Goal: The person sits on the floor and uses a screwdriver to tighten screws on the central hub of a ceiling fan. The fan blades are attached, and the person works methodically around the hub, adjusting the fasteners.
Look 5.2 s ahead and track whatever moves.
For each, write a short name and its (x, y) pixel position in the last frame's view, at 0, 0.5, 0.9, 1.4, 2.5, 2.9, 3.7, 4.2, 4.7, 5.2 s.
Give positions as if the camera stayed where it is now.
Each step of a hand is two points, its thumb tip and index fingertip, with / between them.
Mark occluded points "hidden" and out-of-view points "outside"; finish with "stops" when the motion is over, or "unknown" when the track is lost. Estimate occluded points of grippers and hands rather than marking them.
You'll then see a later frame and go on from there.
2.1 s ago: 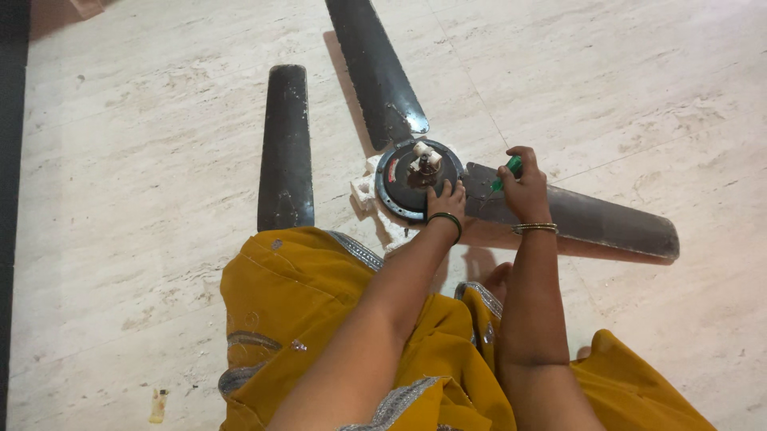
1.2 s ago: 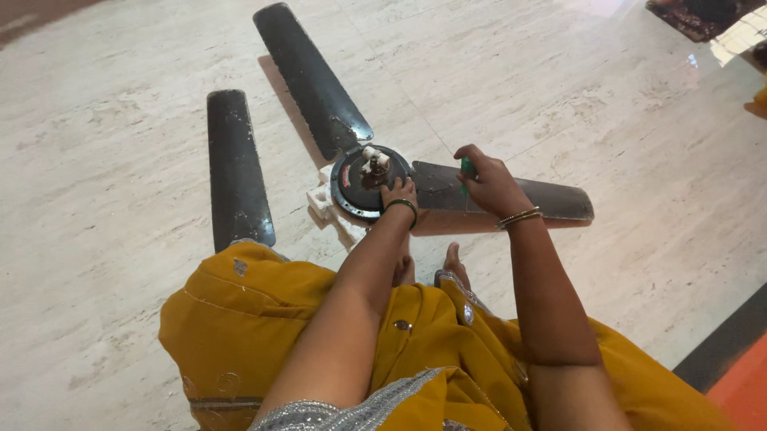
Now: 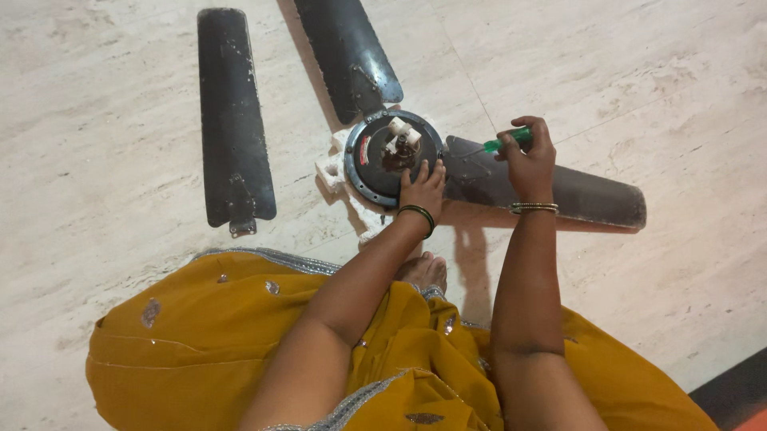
green-handled screwdriver: (494, 145) (471, 146) (466, 147) (463, 151) hidden hidden hidden hidden hidden hidden
left hand: (437, 193)/(442, 168) (440, 194)/(444, 166) (438, 198)/(443, 168) (440, 192)/(445, 166) (453, 200)/(444, 177) (446, 199)/(447, 174) stops
right hand: (504, 135)/(514, 124) (479, 141)/(481, 129) (472, 141)/(477, 131) (464, 139)/(474, 129) (449, 158)/(447, 151) stops

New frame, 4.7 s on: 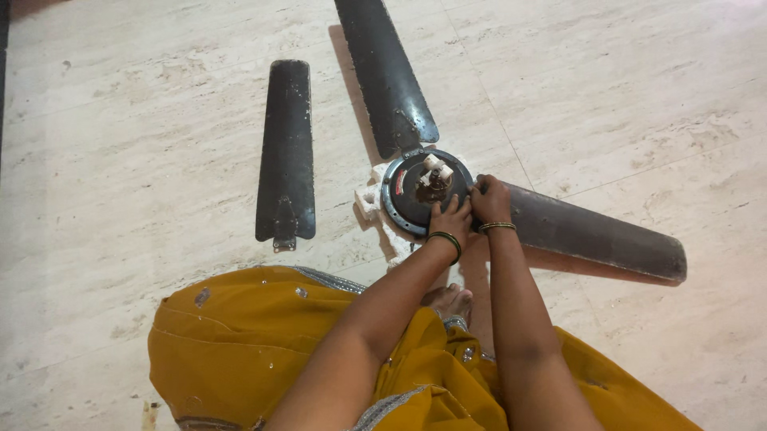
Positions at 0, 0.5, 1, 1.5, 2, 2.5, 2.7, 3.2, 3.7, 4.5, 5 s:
green-handled screwdriver: hidden hidden hidden hidden hidden (498, 190) (513, 197) (499, 179) (498, 177) (491, 176) (487, 176)
right hand: (471, 186)/(479, 185) (472, 188)/(477, 187) (470, 186)/(476, 183) (469, 188)/(475, 186) (472, 191)/(477, 190) (489, 187)/(489, 182) (516, 182)/(524, 165) (504, 167)/(516, 155) (502, 166)/(512, 154) (490, 170)/(495, 156) (482, 171)/(488, 153)

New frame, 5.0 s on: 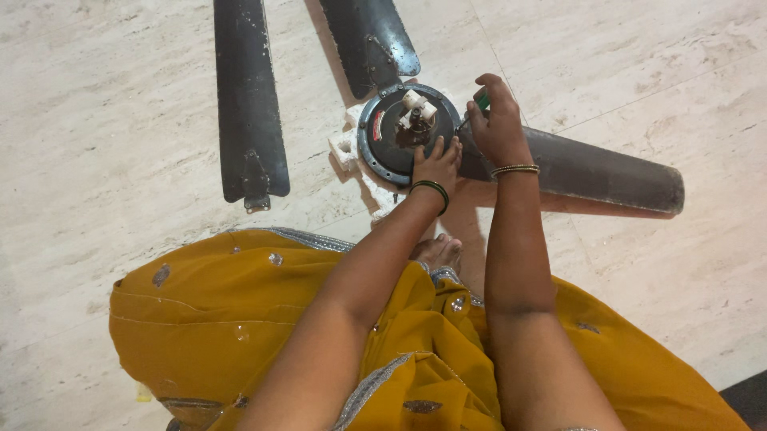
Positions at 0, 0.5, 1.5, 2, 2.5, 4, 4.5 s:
right hand: (470, 105)/(477, 82) (465, 104)/(481, 82) (477, 93)/(487, 84) (476, 96)/(488, 88) (489, 101)/(489, 83) (485, 94)/(498, 86) (485, 95)/(502, 89)

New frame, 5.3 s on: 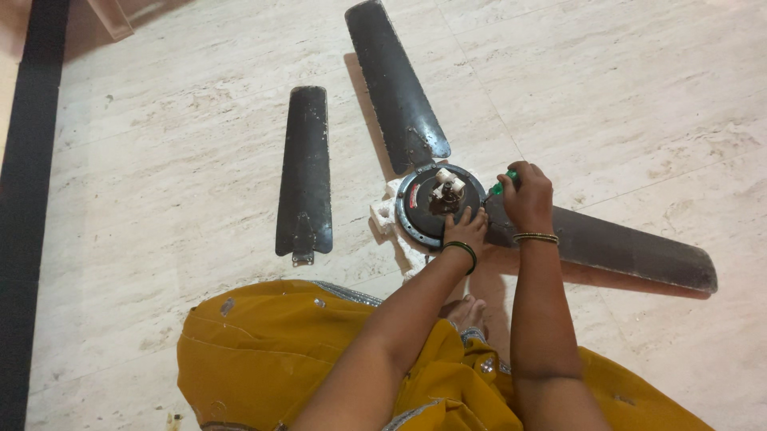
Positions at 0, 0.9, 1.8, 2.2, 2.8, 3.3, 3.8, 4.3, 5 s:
left hand: (479, 239)/(485, 214) (478, 236)/(484, 213) (485, 243)/(483, 213) (476, 238)/(483, 213) (477, 238)/(483, 212) (477, 233)/(485, 211) (477, 232)/(485, 212) (477, 255)/(484, 215) (480, 236)/(485, 212)

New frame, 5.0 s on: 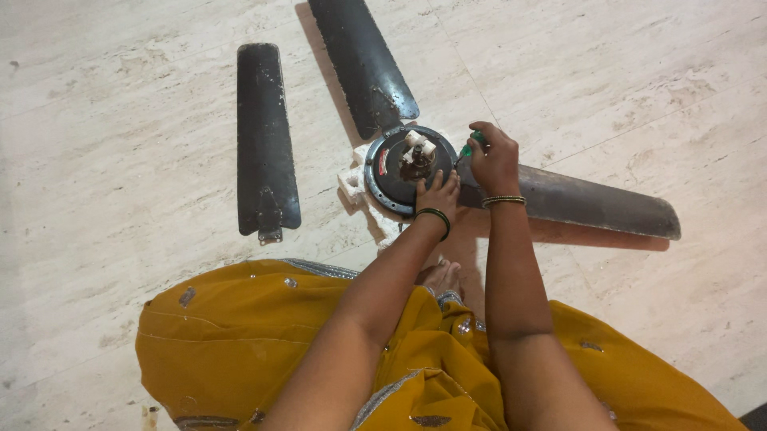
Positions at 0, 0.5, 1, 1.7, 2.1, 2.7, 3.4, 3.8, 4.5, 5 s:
green-handled screwdriver: (467, 151) (469, 150) (471, 149) (473, 151) (471, 153) (477, 151) (474, 151) (471, 154) (488, 153) (478, 153)
right hand: (472, 139)/(472, 125) (471, 137)/(480, 127) (478, 143)/(479, 123) (477, 138)/(489, 133) (475, 136)/(484, 130) (485, 138)/(490, 128) (482, 141)/(484, 129) (475, 140)/(486, 133) (502, 137)/(509, 132) (485, 139)/(492, 133)

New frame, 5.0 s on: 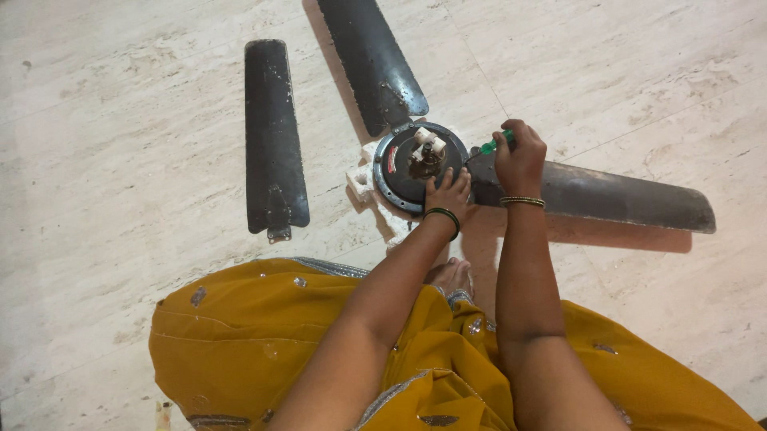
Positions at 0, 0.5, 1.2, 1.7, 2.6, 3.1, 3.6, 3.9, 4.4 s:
right hand: (496, 133)/(504, 126) (489, 138)/(490, 135) (505, 146)/(510, 133) (500, 143)/(505, 134) (497, 150)/(489, 142) (491, 154)/(483, 145) (484, 146)/(487, 140) (479, 141)/(488, 136) (511, 142)/(516, 131)

